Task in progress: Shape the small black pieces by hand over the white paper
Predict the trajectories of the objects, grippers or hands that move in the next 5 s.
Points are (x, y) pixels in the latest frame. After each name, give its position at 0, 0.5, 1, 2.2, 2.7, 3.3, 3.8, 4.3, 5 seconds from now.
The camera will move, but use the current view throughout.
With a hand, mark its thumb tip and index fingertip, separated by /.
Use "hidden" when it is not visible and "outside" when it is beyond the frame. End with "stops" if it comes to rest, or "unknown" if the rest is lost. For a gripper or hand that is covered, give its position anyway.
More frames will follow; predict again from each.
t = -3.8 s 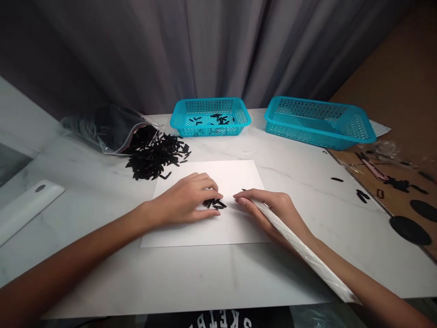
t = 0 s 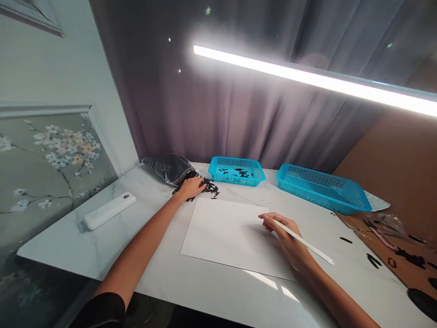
white pen-like tool: (300, 239) (302, 239) (304, 238) (306, 223) (312, 227) stops
handful of black pieces: hidden hidden hidden hidden (224, 182) (257, 217) (262, 215) (267, 213) (262, 209)
right hand: (264, 214)/(260, 221) (266, 216)/(260, 221) (268, 210)/(256, 215) (288, 205)/(288, 202) (242, 197)/(231, 203) (253, 202)/(250, 205) (243, 210)/(248, 212) (259, 196)/(267, 203) (260, 190)/(254, 190)

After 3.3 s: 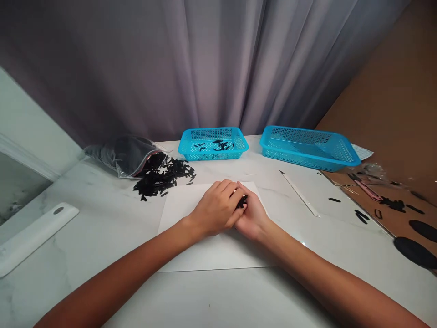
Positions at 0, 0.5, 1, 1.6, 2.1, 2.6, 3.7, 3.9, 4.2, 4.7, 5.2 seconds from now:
handful of black pieces: (242, 200) (247, 197) (253, 193) (247, 185) (203, 171) (167, 160) (166, 158) (169, 154) (200, 167) (262, 202) (254, 200)
left hand: (243, 204)/(245, 198) (254, 200)/(249, 182) (249, 198)/(244, 182) (201, 175)/(200, 174) (154, 149)/(151, 145) (160, 155)/(159, 151) unknown
right hand: (235, 182)/(232, 187) (224, 195)/(229, 197) (242, 173)/(253, 181) (243, 163)/(235, 164) unknown

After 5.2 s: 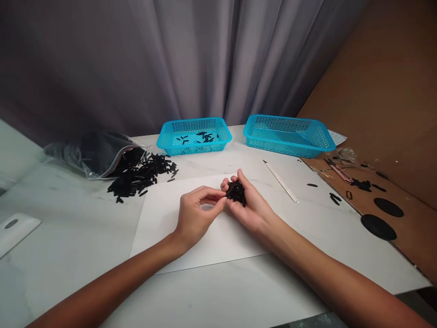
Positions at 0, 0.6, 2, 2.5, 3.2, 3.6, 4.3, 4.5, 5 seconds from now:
handful of black pieces: (236, 192) (233, 205) (249, 199) (249, 200) (248, 200) (248, 202) (245, 202) (246, 203) (244, 197)
small black oval piece: hidden (222, 184) (221, 189) (221, 189) (221, 190) (222, 192) (224, 199) (223, 193) (203, 182)
left hand: (224, 199)/(226, 196) (215, 189)/(219, 189) (220, 193)/(219, 191) (221, 193)/(219, 190) (218, 191)/(223, 199) (221, 193)/(223, 200) (225, 203)/(226, 208) (219, 195)/(221, 197) (199, 184)/(202, 184)
right hand: (236, 170)/(235, 180) (218, 189)/(224, 196) (226, 189)/(225, 195) (227, 189)/(229, 199) (227, 188)/(227, 199) (228, 191)/(230, 199) (232, 198)/(233, 203) (229, 189)/(228, 197) (228, 179)/(226, 187)

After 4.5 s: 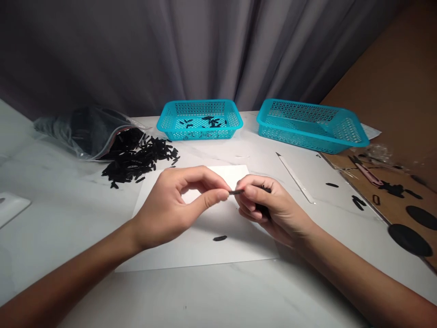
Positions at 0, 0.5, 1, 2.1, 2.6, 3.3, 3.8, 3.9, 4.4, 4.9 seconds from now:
handful of black pieces: (262, 204) (255, 195) (252, 202) (239, 210) (252, 202) (260, 204) (263, 201) (263, 201) (266, 201) (265, 205)
small black oval piece: (236, 192) (207, 173) (224, 183) (194, 174) stops
small black oval piece: (220, 238) (220, 238) (220, 238) (215, 223) (226, 193) (229, 194) (237, 204) (237, 204) (236, 198) (234, 196)
left hand: (227, 192)/(230, 195) (201, 174)/(205, 175) (215, 182)/(220, 184) (211, 215)/(216, 207) (224, 195)/(224, 193) (227, 199)/(224, 196) (237, 211)/(235, 208) (237, 213)/(234, 208) (235, 205)/(229, 203) (227, 194)/(230, 207)
right hand: (240, 184)/(237, 194) (237, 171)/(234, 181) (229, 187)/(229, 192) (218, 224)/(220, 229) (230, 194)/(233, 202) (236, 195)/(236, 201) (241, 201)/(239, 205) (241, 201)/(240, 206) (240, 193)/(239, 200) (239, 192)/(245, 208)

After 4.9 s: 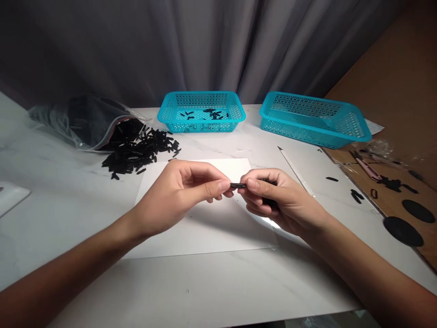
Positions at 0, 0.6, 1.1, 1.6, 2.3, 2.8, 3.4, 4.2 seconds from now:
handful of black pieces: (269, 194) (272, 194) (271, 185) (279, 186) (274, 186) (273, 188) (269, 191) (246, 210)
right hand: (243, 182)/(248, 198) (249, 190)/(252, 202) (244, 188)/(244, 193) (245, 187)/(244, 186) (246, 179)/(244, 189) (244, 179)/(246, 194) (242, 179)/(242, 193) (229, 178)/(228, 213)

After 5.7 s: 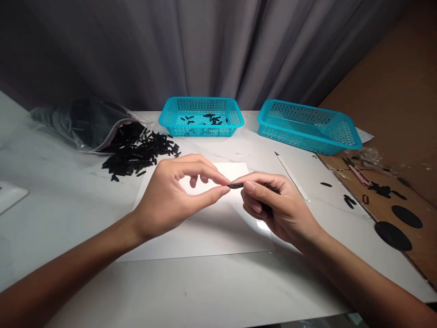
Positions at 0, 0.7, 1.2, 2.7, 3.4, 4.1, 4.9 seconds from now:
handful of black pieces: (268, 202) (271, 194) (270, 197) (274, 192) (265, 203) (249, 205) (247, 203)
left hand: (227, 187)/(230, 185) (228, 189)/(234, 189) (231, 190)/(230, 189) (228, 189)/(228, 191) (229, 183)/(227, 190) (212, 178)/(215, 178) (223, 192)/(230, 191)
right hand: (243, 181)/(232, 187) (243, 188)/(238, 190) (246, 183)/(243, 194) (246, 183)/(248, 192) (240, 178)/(243, 194) (234, 174)/(226, 195) (230, 178)/(227, 194)

